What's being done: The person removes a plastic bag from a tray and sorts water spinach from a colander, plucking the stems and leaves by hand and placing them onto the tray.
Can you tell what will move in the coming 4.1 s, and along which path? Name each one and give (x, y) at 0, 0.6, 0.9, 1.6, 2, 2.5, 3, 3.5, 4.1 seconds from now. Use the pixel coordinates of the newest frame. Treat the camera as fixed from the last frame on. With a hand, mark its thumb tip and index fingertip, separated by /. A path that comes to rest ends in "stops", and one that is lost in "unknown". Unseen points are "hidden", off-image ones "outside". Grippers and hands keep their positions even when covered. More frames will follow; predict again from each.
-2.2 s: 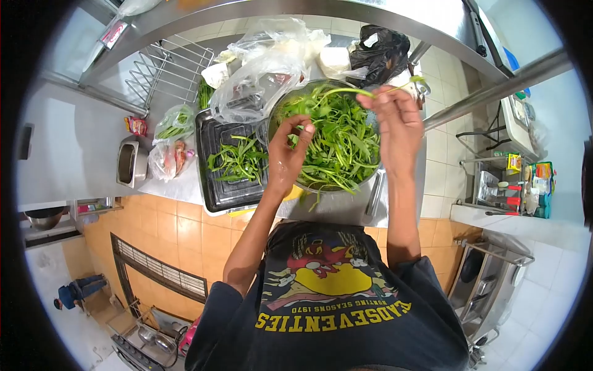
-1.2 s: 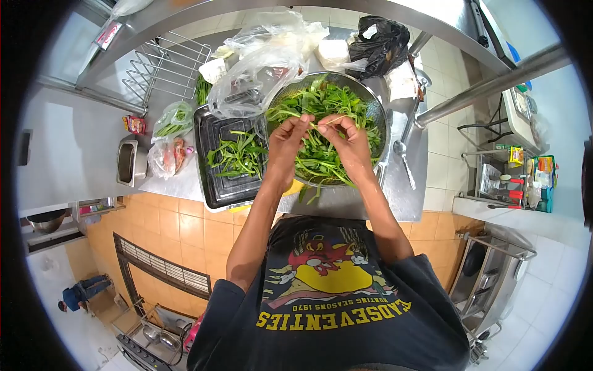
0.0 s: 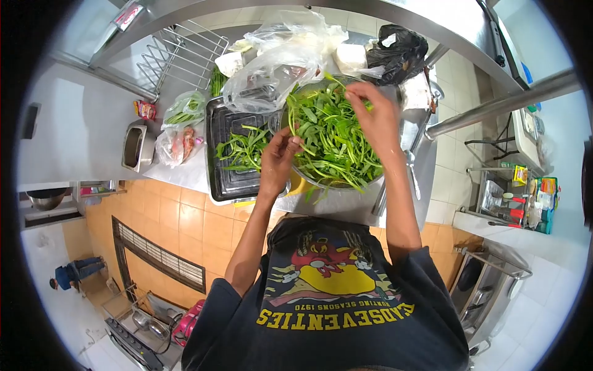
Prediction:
long thin water spinach stem: (292, 122) (310, 125) (320, 123) (323, 124) (314, 119) (265, 115) (272, 119) (326, 122) (327, 136)
left hand: (298, 139)/(297, 127) (312, 142)/(313, 130) (323, 138)/(321, 122) (327, 140)/(326, 133) (320, 134)/(321, 129) (273, 129)/(277, 124) (277, 137)/(278, 127) (322, 136)/(321, 124) (328, 140)/(324, 134)
right hand: (351, 95)/(352, 92) (337, 98)/(336, 95) (355, 117)/(356, 108) (342, 125)/(340, 125) (338, 131)/(341, 130) (345, 110)/(346, 106) (294, 69)/(288, 60) (345, 128)/(341, 113) (339, 141)/(339, 134)

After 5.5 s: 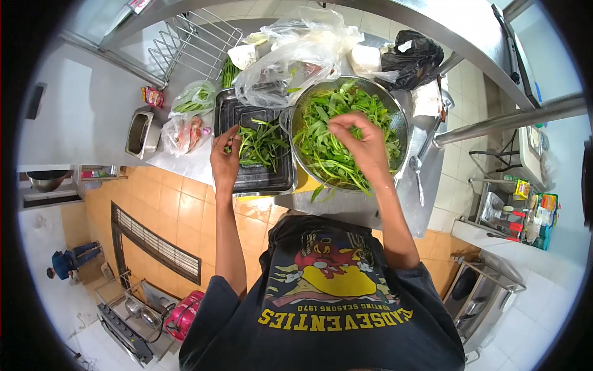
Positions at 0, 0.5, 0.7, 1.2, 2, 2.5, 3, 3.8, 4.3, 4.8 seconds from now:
curved water spinach stem with leaves: hidden hidden hidden hidden (334, 176) (340, 138) (392, 97) (332, 119) (316, 112) (338, 118)
left hand: (238, 137)/(235, 127) (219, 134)/(217, 124) (243, 133)/(242, 123) (301, 138)/(303, 129) (301, 139)/(303, 130) (300, 137)/(303, 129) (324, 126)/(324, 116) (327, 122)/(328, 118) (317, 119)/(316, 116) (321, 110)/(323, 111)
right hand: (331, 131)/(332, 126) (314, 127)/(312, 117) (379, 127)/(379, 121) (347, 167)/(351, 163) (330, 178)/(332, 178) (356, 146)/(352, 146) (419, 109)/(409, 113) (351, 138)/(351, 133) (374, 133)/(372, 122) (364, 119)/(357, 117)

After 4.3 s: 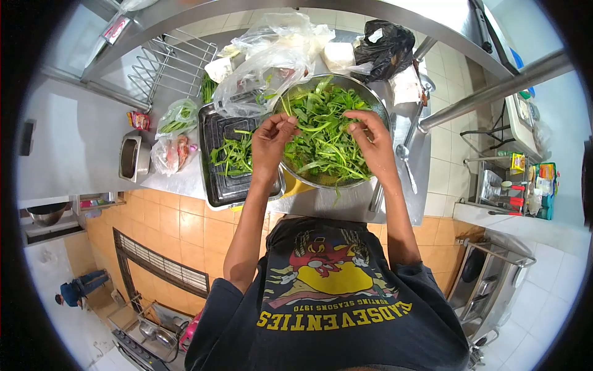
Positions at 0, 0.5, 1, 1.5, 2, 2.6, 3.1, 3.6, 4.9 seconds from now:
curved water spinach stem with leaves: (290, 115) (311, 117) (322, 119) (308, 111) (312, 121) (313, 123) (256, 125) (210, 136) (296, 129)
left hand: (292, 121)/(292, 119) (292, 113)/(296, 113) (311, 130)/(308, 117) (299, 125)/(294, 120) (306, 128)/(301, 121) (313, 129)/(308, 121) (253, 116)/(255, 111) (201, 132)/(202, 127) (296, 136)/(292, 126)
right hand: (349, 127)/(347, 116) (335, 115)/(330, 113) (343, 112)/(336, 115) (342, 114)/(338, 108) (326, 124)/(323, 115) (323, 127)/(324, 118) (340, 108)/(339, 104) (263, 131)/(262, 120) (310, 129)/(309, 123)

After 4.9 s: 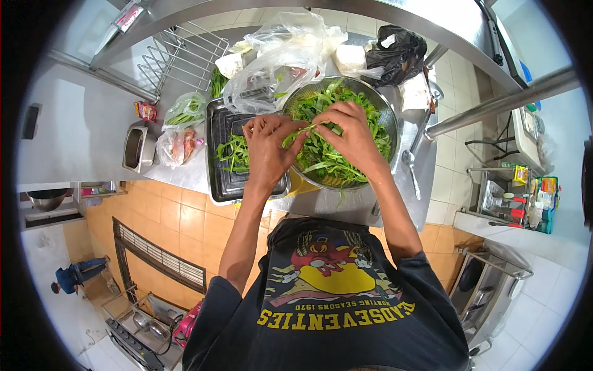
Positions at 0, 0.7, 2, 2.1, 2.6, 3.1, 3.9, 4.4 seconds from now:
curved water spinach stem with leaves: (306, 129) (304, 132) (256, 129) (239, 124) hidden hidden hidden hidden
thick leafy water spinach stem: hidden hidden hidden hidden (337, 147) (367, 89) (356, 101) (366, 94)
left hand: (306, 136)/(303, 126) (303, 139)/(298, 131) (216, 142)/(215, 133) (212, 140)/(210, 131) (273, 137)/(274, 127) (300, 132)/(302, 121) (319, 126)/(319, 114) (334, 132)/(332, 105)
right hand: (320, 130)/(320, 123) (315, 134)/(315, 129) (270, 140)/(268, 129) (266, 146)/(264, 138) (334, 148)/(334, 142) (370, 97)/(373, 86) (355, 105)/(360, 102) (364, 93)/(369, 93)

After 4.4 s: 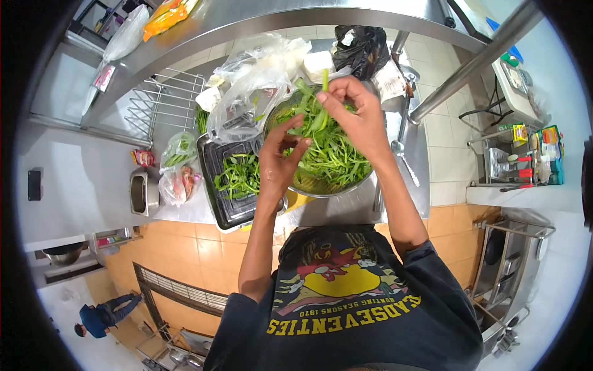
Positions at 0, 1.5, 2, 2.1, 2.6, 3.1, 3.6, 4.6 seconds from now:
thick leafy water spinach stem: (322, 100) (327, 122) (303, 120) (303, 120) (295, 127) (294, 126) (303, 131) (269, 157)
left hand: (308, 143)/(300, 118) (313, 142)/(310, 130) (301, 137)/(300, 128) (301, 137)/(300, 129) (292, 136)/(297, 127) (292, 138)/(295, 132) (296, 143)/(297, 137) (290, 163)/(284, 151)
right hand: (319, 99)/(326, 98) (335, 110)/(332, 112) (321, 118)/(318, 107) (316, 120)/(313, 107) (312, 124)/(308, 118) (323, 119)/(313, 124) (313, 127)/(309, 126) (229, 154)/(228, 147)

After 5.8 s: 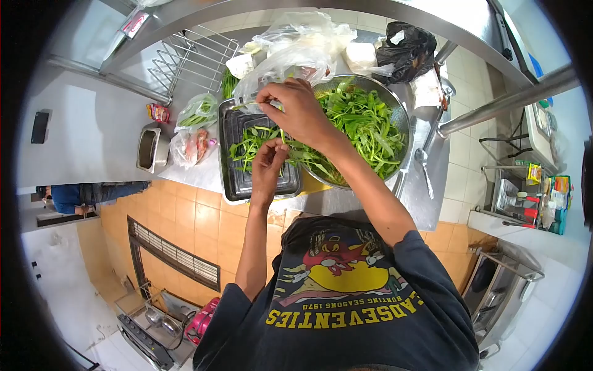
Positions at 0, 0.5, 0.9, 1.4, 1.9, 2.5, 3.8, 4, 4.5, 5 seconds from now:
thick leafy water spinach stem: (284, 140) (268, 136) (271, 134) (264, 127) (289, 110) (304, 108) (313, 122) (314, 121) (274, 147) (258, 156)
left hand: (286, 147)/(285, 143) (271, 148)/(270, 144) (275, 147)/(271, 140) (267, 134)/(267, 128) (289, 115)/(292, 108) (307, 116)/(304, 107) (310, 124)/(305, 120) (310, 125)/(311, 123) (265, 129)/(272, 129) (241, 143)/(245, 137)
right hand: (262, 107)/(263, 101) (271, 117)/(267, 113) (279, 138)/(280, 136) (299, 121)/(292, 114) (349, 108)/(344, 100) (328, 132)/(328, 125) (324, 124)/(324, 117) (322, 125)/(322, 118) (319, 115)/(317, 109) (267, 121)/(265, 112)

